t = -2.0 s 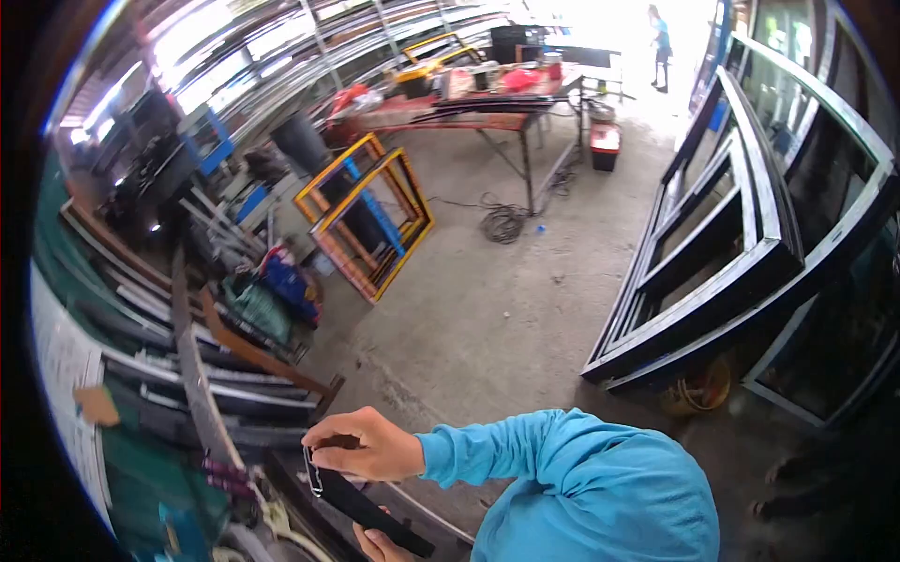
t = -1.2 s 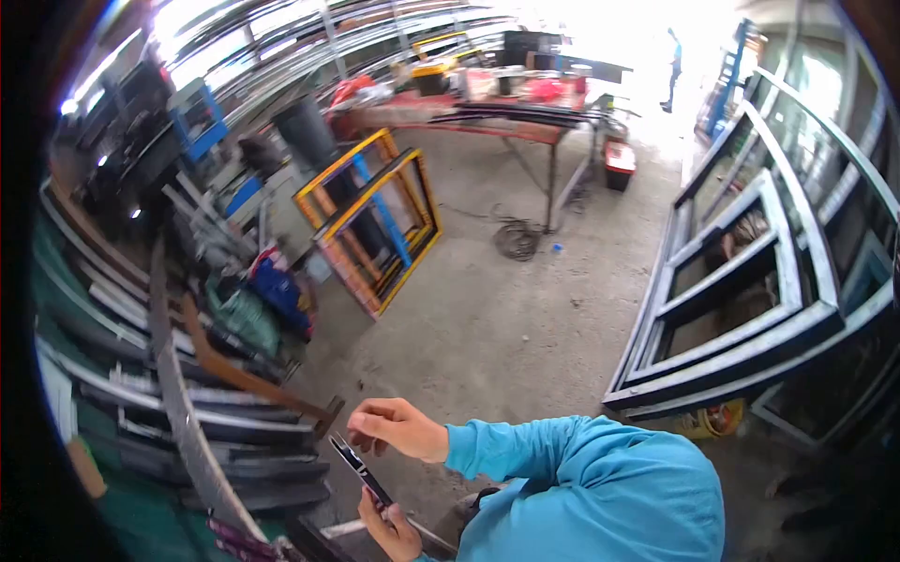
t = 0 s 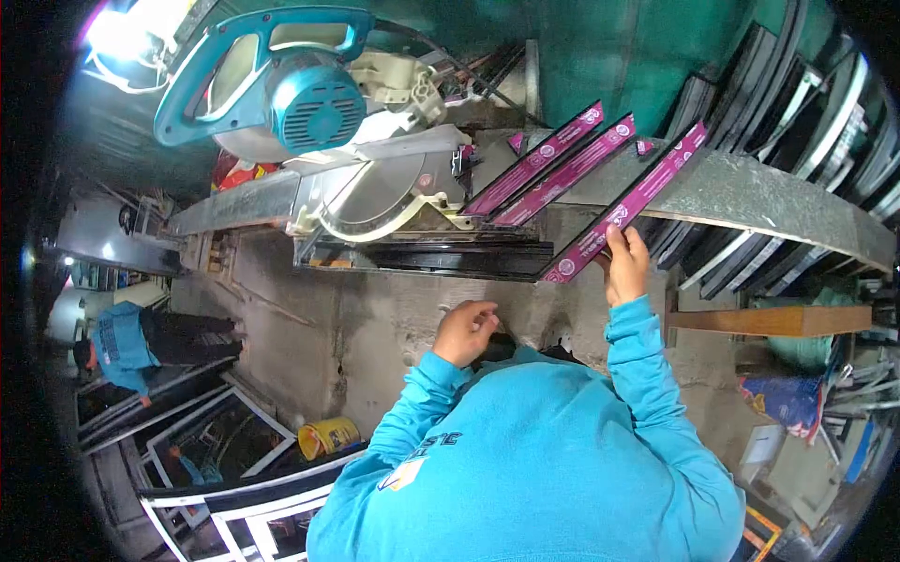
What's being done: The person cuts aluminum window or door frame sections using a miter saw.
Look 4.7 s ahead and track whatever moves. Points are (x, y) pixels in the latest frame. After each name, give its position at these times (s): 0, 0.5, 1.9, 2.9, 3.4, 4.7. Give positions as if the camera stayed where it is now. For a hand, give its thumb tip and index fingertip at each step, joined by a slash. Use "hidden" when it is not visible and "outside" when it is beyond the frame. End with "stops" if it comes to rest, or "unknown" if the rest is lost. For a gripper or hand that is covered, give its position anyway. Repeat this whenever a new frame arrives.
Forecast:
black aluminum profile with purple film: (624, 208) (631, 188) stops
black aluminum profile with purple film: (457, 259) (457, 259) (322, 380) (292, 439) (379, 455) (547, 452)
left hand: (494, 319)/(494, 306) (507, 298)/(503, 283) (273, 406)/(278, 387) (273, 469)/(245, 481) (348, 505)/(329, 515) (547, 521)/(535, 533)
right hand: (612, 225)/(607, 227) (630, 211)/(619, 217) (399, 373)/(388, 345) (362, 399)/(356, 386) (449, 389)/(442, 374) (579, 377)/(558, 363)

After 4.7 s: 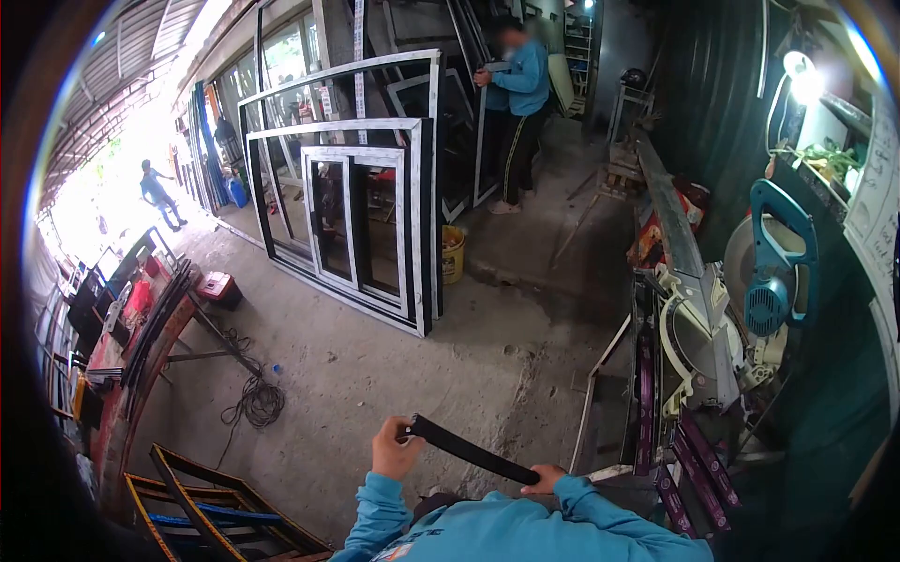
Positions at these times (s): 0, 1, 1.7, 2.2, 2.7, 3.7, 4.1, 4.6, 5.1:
black aluminum profile with purple film: (472, 454) (437, 402) (534, 294) (647, 268) (692, 267) (696, 275) stops
teal miter saw head: (769, 260) (769, 260) (769, 260) (769, 260) (769, 260) (769, 260) (737, 265) (725, 244) (718, 277)
left hand: (416, 438)/(404, 424) (375, 384)/(369, 383) (482, 265)/(480, 259) (616, 225)/(618, 224) (687, 233)/(692, 227) (694, 279)/(704, 283) (694, 280)/(704, 284) (694, 280)/(703, 283) (694, 288)/(704, 290)
right hand: (519, 492)/(529, 477) (514, 414)/(516, 413) (584, 327)/(588, 325) (679, 306)/(686, 322) (670, 269)/(673, 293) (819, 211)/(830, 227) (763, 225)/(754, 243) (739, 208)/(730, 213) (723, 229)/(708, 262)

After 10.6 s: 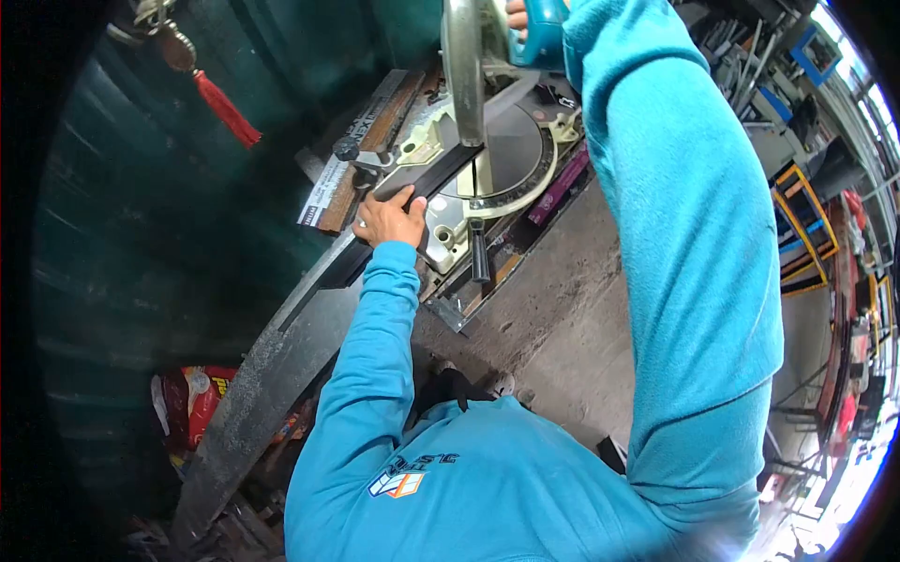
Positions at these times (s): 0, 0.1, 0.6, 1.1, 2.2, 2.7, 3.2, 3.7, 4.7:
black aluminum profile with purple film: (401, 208) (400, 208) (391, 216) (388, 214) (390, 212) (391, 213) (393, 213) (394, 235) (399, 311)
teal miter saw head: (506, 42) (502, 49) (504, 81) (505, 101) (509, 105) (510, 109) (512, 115) (505, 65) (499, 50)
left hand: (420, 204)/(408, 191) (421, 203)/(408, 190) (423, 201)/(409, 189) (420, 198)/(407, 188) (424, 201)/(411, 189) (423, 200)/(410, 189) (422, 200)/(411, 189) (424, 227)/(405, 209) (370, 367)/(370, 330)
right hand: outside outside (534, 6)/(526, 26) (539, 56)/(532, 75) (543, 75)/(534, 91) (545, 84)/(532, 103) (544, 114)/(540, 119) outside outside

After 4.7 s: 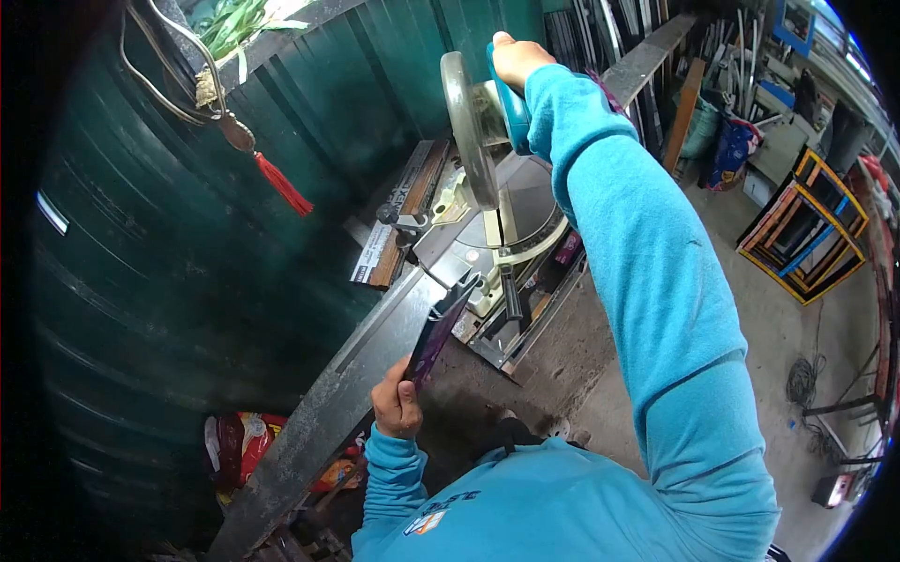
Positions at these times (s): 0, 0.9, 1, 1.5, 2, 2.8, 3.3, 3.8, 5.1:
black aluminum profile with purple film: (613, 102) (613, 102) (613, 102) (613, 102) (613, 102) (620, 91) (738, 230) (796, 375) (887, 332)
black aluminum profile with purple film: (436, 337) (516, 277) (568, 244) (689, 198) (659, 128) (633, 102) (744, 239) (800, 388) (887, 326)
pair of purple-filmed aluminum profiles: (589, 117) (589, 117) (589, 117) (589, 117) (589, 117) (586, 104) hidden hidden (894, 318)
teal miter saw head: (495, 115) (492, 76) stops
left hand: (411, 382)/(412, 355) (471, 311)/(483, 290) (534, 277)/(544, 263) (661, 213)/(651, 201) (608, 201)/(592, 197) (606, 122)/(579, 97) unknown
right hand: (499, 38)/(509, 43) (602, 116)/(603, 112) (608, 227)/(605, 213) (684, 216)/(683, 209) (656, 120)/(653, 115) (631, 105)/(640, 105) unknown

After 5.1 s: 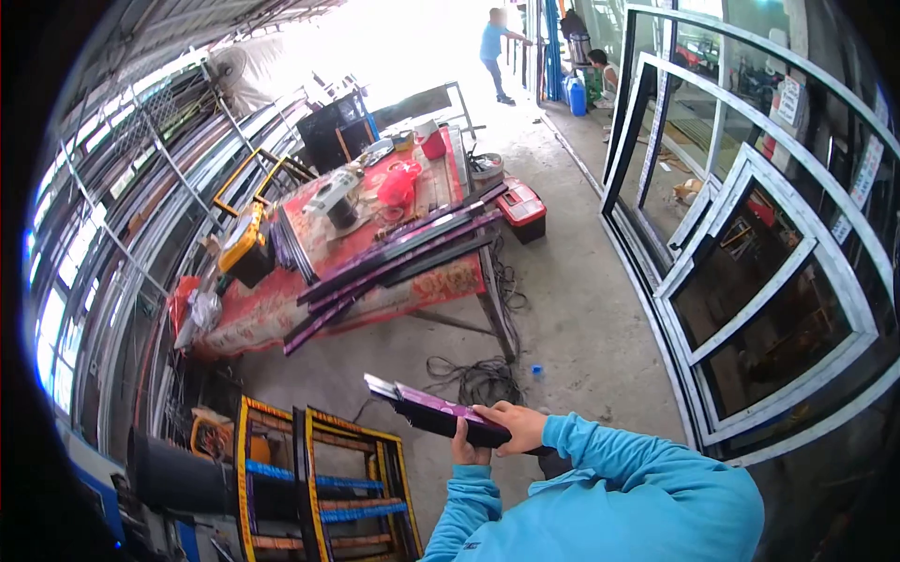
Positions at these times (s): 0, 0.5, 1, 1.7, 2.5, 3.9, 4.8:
black aluminum profile with purple film: (450, 409) (390, 273) (364, 228) (361, 168) hidden hidden hidden
black aluminum profile with purple film: (447, 426) (381, 285) (353, 233) (353, 177) (344, 226) hidden hidden
pair of purple-filmed aluminum profiles: (411, 400) (352, 265) (338, 214) (348, 174) (337, 220) hidden hidden
left hand: (457, 420)/(466, 411) (404, 280)/(395, 274) (364, 232)/(369, 227) (352, 203)/(353, 185) (371, 233)/(369, 219) (679, 535)/(681, 524) unknown
right hand: (499, 449)/(477, 402) (437, 312)/(412, 269) (382, 264)/(381, 229) (403, 260)/(429, 244) (485, 419)/(507, 427) outside unknown

